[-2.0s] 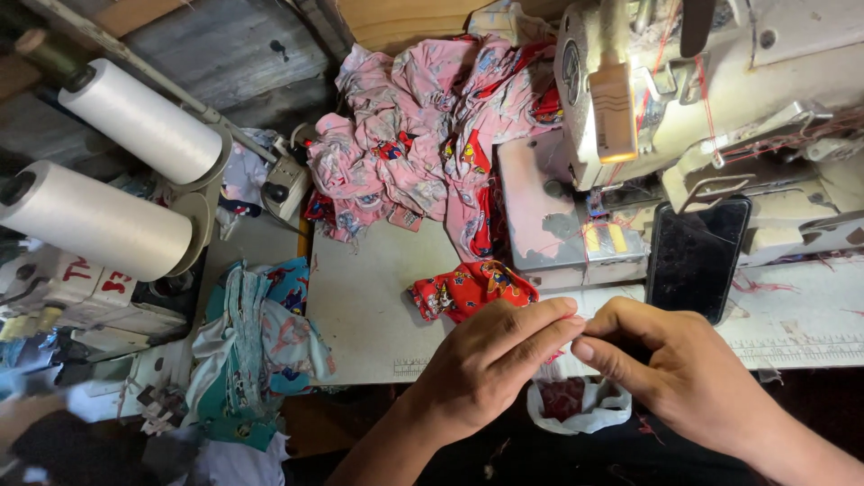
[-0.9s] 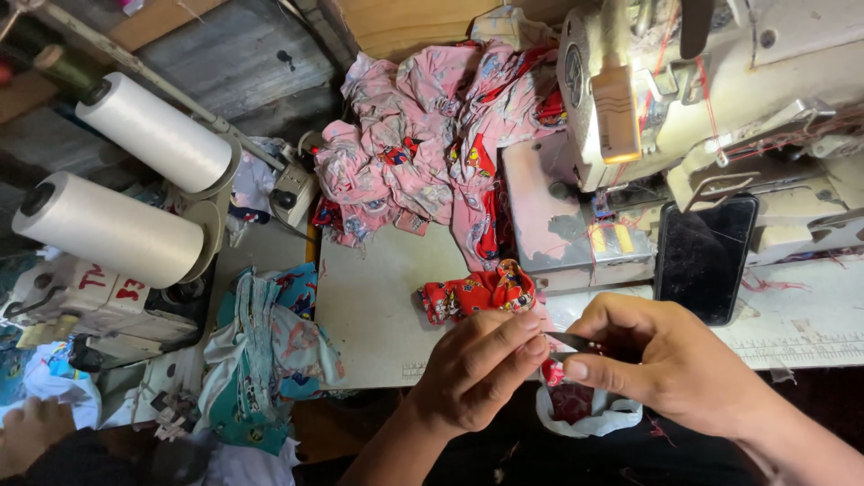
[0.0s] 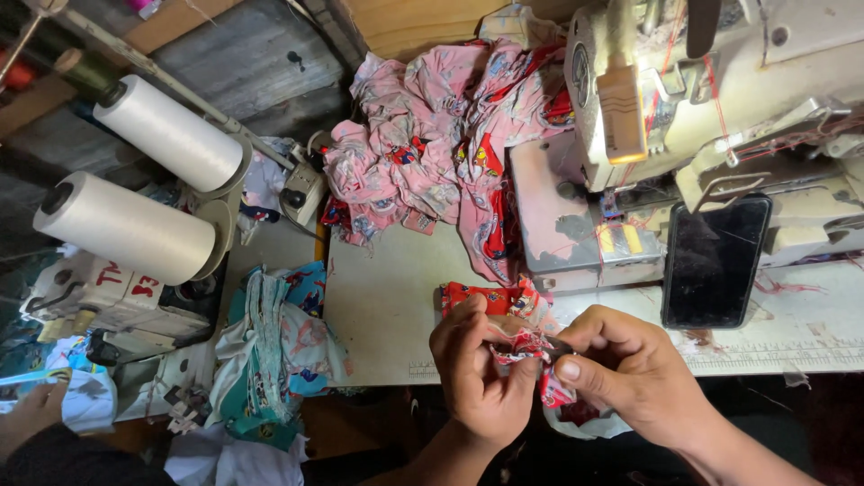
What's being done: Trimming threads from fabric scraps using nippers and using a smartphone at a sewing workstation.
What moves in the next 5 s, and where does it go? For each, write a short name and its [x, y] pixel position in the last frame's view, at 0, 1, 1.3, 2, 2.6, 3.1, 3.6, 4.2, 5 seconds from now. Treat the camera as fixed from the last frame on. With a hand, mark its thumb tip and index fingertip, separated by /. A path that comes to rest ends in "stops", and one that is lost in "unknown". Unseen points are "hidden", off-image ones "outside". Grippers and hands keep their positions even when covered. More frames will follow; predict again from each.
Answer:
red cartoon-print fabric piece with pink inside: [513, 321] [526, 334] [510, 326] [521, 332] [518, 340] [511, 351] [503, 362] [506, 361] [520, 359]
small black thread nippers: [563, 350] [609, 344] [595, 357] [633, 405] [575, 458] [610, 412] [590, 432] [583, 445] [611, 440]
left hand: [524, 358]/[476, 320] [525, 333]/[521, 285] [542, 345]/[541, 296] [516, 345]/[524, 341] [485, 411]/[511, 407] [491, 397]/[497, 372] [514, 425]/[510, 409] [551, 447]/[538, 427] [581, 450]/[567, 435]
right hand: [563, 369]/[565, 360] [600, 361]/[603, 334] [587, 378]/[590, 350] [599, 392]/[595, 383] [552, 438]/[558, 430] [571, 407]/[569, 404] [595, 456]/[599, 418] [586, 470]/[587, 433] [603, 457]/[605, 439]

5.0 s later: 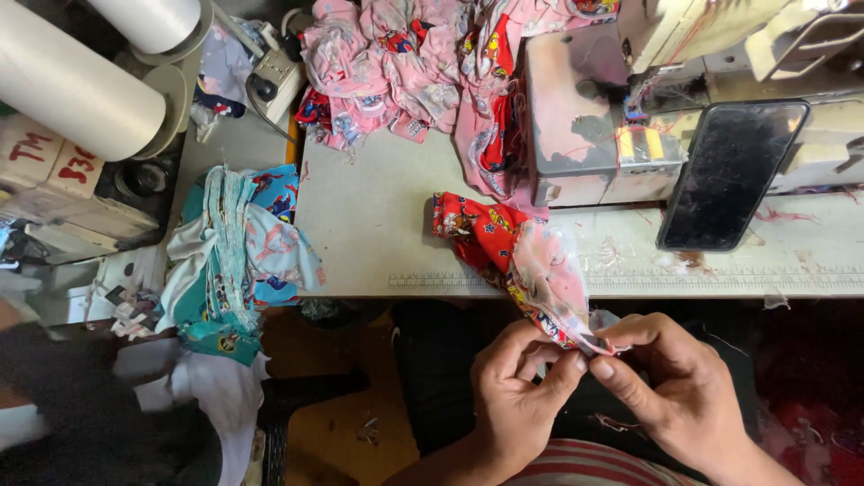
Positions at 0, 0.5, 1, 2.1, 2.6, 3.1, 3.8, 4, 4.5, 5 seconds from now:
red cartoon-print fabric piece with pink inside: [527, 265] [522, 267] [526, 256] [523, 248] [533, 247] [540, 247] [540, 255] [540, 255] [538, 261] [539, 266]
small black thread nippers: [610, 348] [766, 305] hidden hidden hidden hidden [582, 332] [579, 331] [582, 332] hidden
left hand: [583, 355]/[570, 341] [517, 374]/[515, 350] [506, 258]/[507, 251] [511, 292]/[508, 294] [501, 285]/[504, 295] [517, 286]/[517, 286] [539, 311]/[542, 299] [547, 315]/[546, 297] [559, 336]/[552, 323] [557, 339]/[557, 331]
right hand: [600, 364]/[604, 349] [763, 320]/[781, 297] [767, 260]/[779, 240] [538, 212]/[522, 177] unknown

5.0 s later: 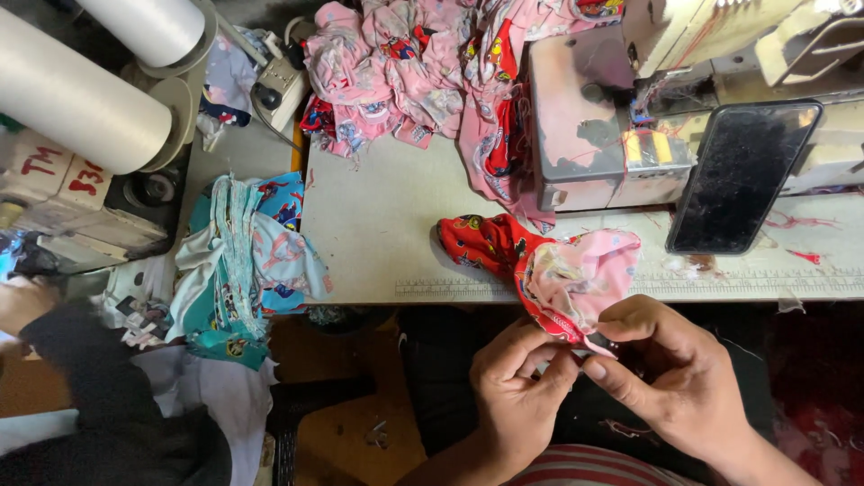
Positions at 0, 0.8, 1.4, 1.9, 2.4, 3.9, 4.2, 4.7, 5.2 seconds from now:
left hand: [570, 347]/[571, 339] [570, 344]/[570, 335] [552, 345]/[561, 340] [522, 330]/[535, 343] [530, 348]/[535, 340] [583, 359]/[571, 334] [578, 354]/[566, 332] [577, 352]/[560, 315] [587, 361]/[580, 335]
right hand: [593, 368]/[601, 344] [585, 361]/[599, 341] [589, 358]/[594, 353] [588, 384]/[591, 377] [573, 399]/[582, 392] [600, 382]/[610, 360] [598, 379]/[605, 355] [598, 376]/[603, 353] [607, 361]/[605, 356]

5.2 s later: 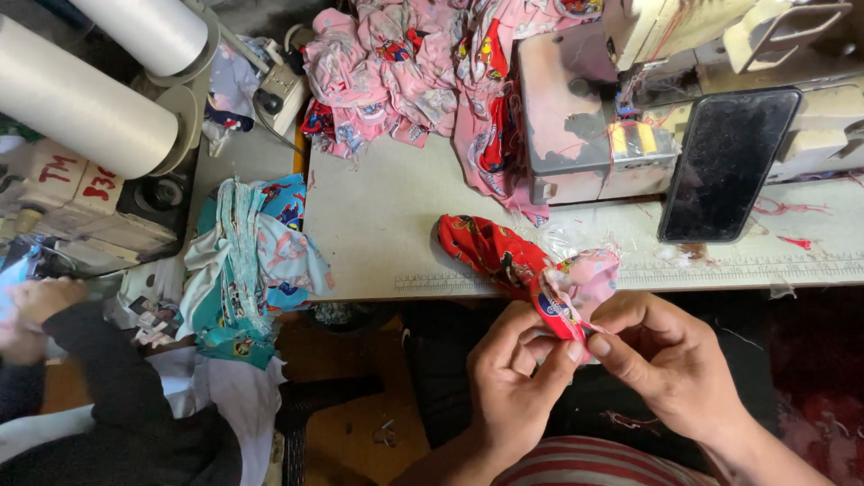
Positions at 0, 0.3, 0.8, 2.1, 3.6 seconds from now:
red cartoon-print fabric piece with pink inside: [543, 274] [548, 278] [547, 277] [533, 285] [529, 287]
left hand: [573, 344]/[567, 321] [557, 319]/[571, 307] [562, 335]/[555, 299] [584, 350]/[572, 329] [558, 333]/[562, 333]
right hand: [594, 346]/[594, 342] [588, 375]/[591, 365] [598, 376]/[602, 367] [599, 353]/[601, 346] [586, 380]/[595, 370]

